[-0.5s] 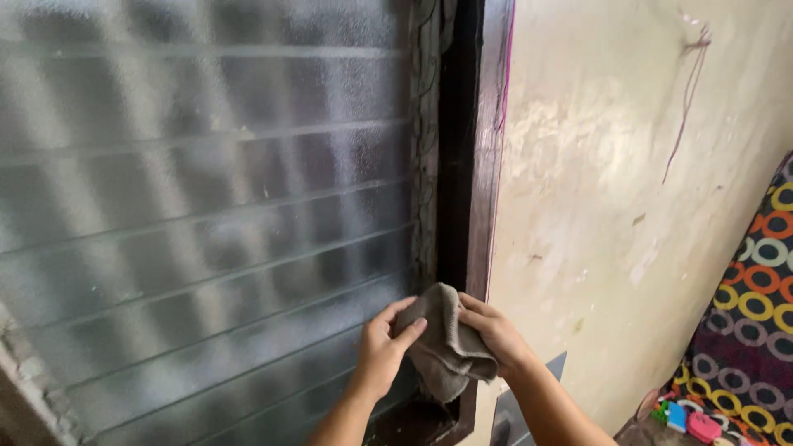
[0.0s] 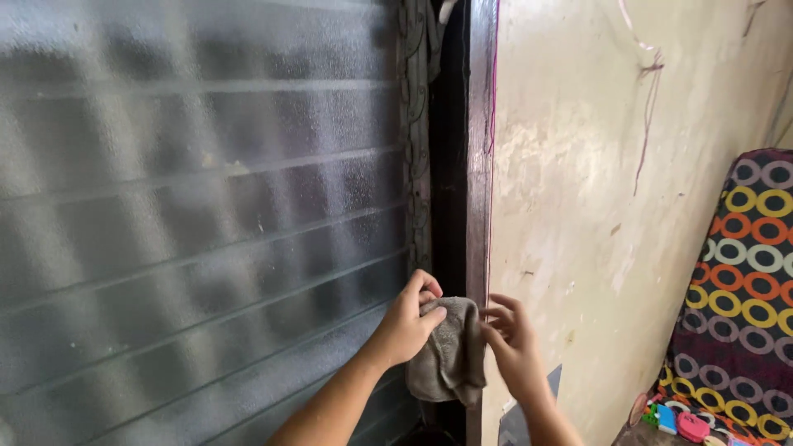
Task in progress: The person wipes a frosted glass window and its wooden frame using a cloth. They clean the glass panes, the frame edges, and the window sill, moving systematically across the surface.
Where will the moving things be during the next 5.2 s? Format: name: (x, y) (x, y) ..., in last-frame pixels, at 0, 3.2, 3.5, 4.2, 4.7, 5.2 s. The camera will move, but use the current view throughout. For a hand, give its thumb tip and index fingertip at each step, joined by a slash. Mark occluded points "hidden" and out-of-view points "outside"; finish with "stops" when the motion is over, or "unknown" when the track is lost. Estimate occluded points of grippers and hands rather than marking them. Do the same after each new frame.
gray cloth: (446, 351) (454, 8) (463, 7) (484, 6) (465, 82) (456, 111)
left hand: (443, 305)/(436, 293) (402, 119)/(409, 89) (408, 119)/(420, 82) (398, 138)/(414, 102) (402, 138)/(410, 102) (406, 150)/(410, 113)
right hand: (481, 327)/(492, 294) outside unknown

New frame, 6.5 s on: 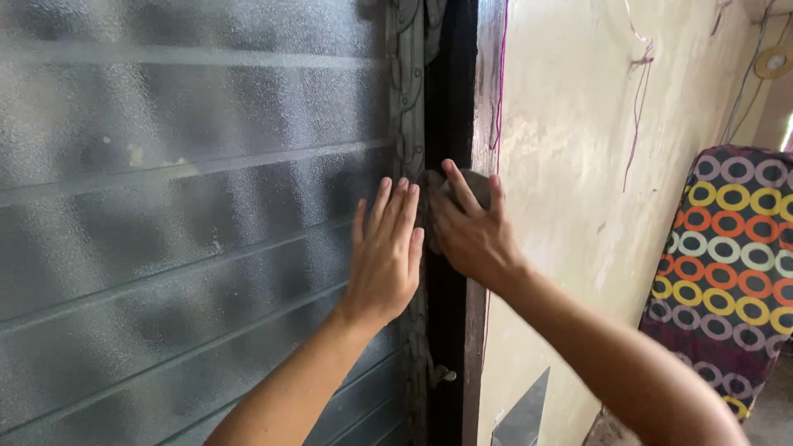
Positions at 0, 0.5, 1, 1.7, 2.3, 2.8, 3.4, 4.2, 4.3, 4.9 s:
gray cloth: (458, 198) (459, 229) (457, 236) (470, 306) (458, 413) (455, 410) (455, 442) outside outside outside
left hand: (420, 232)/(412, 187) (417, 266)/(408, 219) (442, 294)/(425, 250) unknown
right hand: (441, 232)/(436, 198) (442, 259)/(440, 222) (450, 276)/(442, 238) (473, 346)/(459, 327) (483, 423)/(462, 417) (474, 445)/(451, 418) outside outside outside outside

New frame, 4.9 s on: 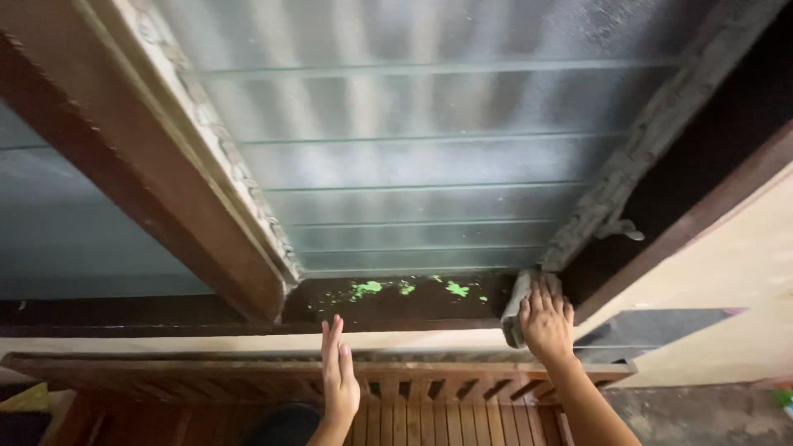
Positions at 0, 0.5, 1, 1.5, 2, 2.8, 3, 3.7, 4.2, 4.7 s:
gray cloth: (525, 305) (403, 284) (499, 289) (331, 286) (287, 308) (327, 299) (287, 300) (527, 303) (567, 324) (579, 312)
left hand: (344, 344)/(341, 319) (313, 355)/(309, 330) (308, 346)/(304, 322) (257, 358)/(252, 334) (252, 354)/(247, 329) (252, 360)/(246, 337) (253, 359)/(247, 335) (340, 352)/(335, 326) (460, 343)/(455, 315) (503, 348)/(501, 320)
right hand: (520, 302)/(532, 280) (389, 295)/(405, 269) (481, 290)/(495, 271) (314, 300)/(333, 272) (283, 339)/(275, 310) (319, 311)/(324, 283) (277, 322)/(279, 291) (507, 318)/(518, 292) (569, 343)/(569, 320) (614, 307)/(603, 301)

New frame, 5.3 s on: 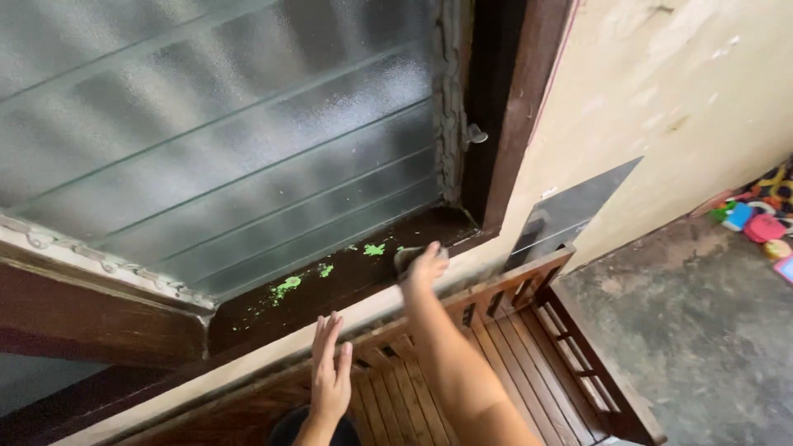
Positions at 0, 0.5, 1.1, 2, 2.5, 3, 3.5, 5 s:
gray cloth: (415, 260) (398, 275) (344, 294) (244, 347) (170, 374) (82, 403) (105, 401) (83, 419)
left hand: (346, 342)/(338, 316) (268, 380)/(257, 355) outside/(127, 425) outside outside outside outside outside
right hand: (437, 239)/(452, 257) (399, 256)/(429, 274) (343, 277)/(350, 282) (240, 325)/(241, 328) (175, 357)/(169, 356) (87, 386)/(83, 383) (104, 374)/(97, 373) (80, 398)/(84, 384)

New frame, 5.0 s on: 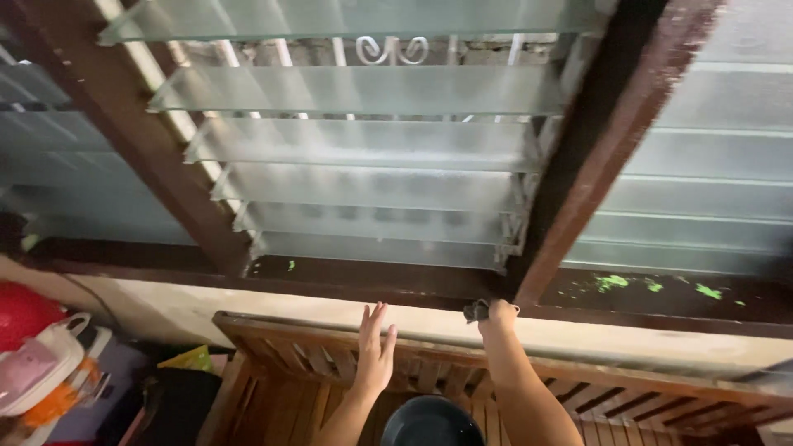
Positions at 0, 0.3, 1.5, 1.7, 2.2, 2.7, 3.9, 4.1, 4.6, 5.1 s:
gray cloth: (481, 311) (402, 305) (406, 306) (484, 311) (600, 341) (600, 320) outside outside outside outside
left hand: (393, 327)/(385, 304) (335, 327)/(327, 304) (372, 324)/(367, 301) (445, 328)/(439, 305) (538, 348)/(530, 327) (618, 333)/(617, 310) outside outside outside outside
right hand: (490, 293)/(489, 283) (414, 289)/(408, 283) (422, 293)/(407, 287) (499, 294)/(488, 288) (619, 314)/(610, 311) (618, 307)/(610, 299) outside outside unknown

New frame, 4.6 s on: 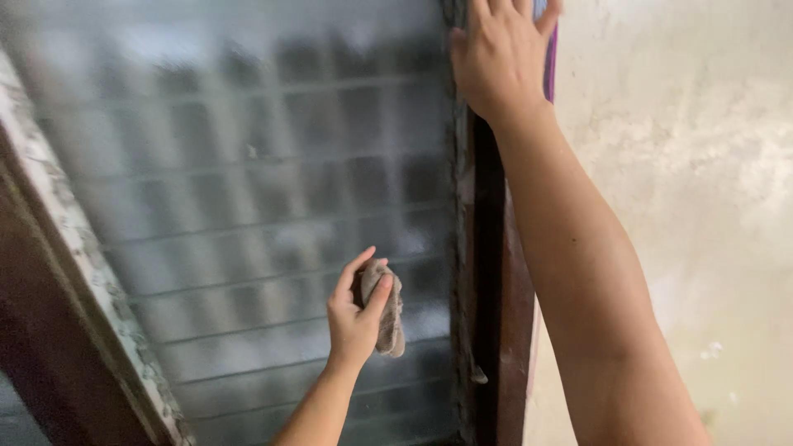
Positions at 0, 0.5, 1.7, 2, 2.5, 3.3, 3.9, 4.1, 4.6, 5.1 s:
gray cloth: (383, 306) (368, 278) (392, 422) outside outside outside outside outside outside outside
metal louver lever: (478, 375) (478, 375) (485, 381) (492, 408) (485, 426) hidden hidden hidden hidden hidden
set of frosted glass louver slats: (242, 105) (249, 98) (298, 211) (298, 211) hidden hidden hidden hidden hidden hidden
set of frosted glass louver slats: (291, 353) (291, 353) (315, 358) (317, 355) (317, 353) (308, 366) stops
left hand: (387, 277)/(374, 251) (373, 252)/(352, 220) (402, 398)/(393, 375) (421, 432)/(414, 410) outside outside outside outside outside outside

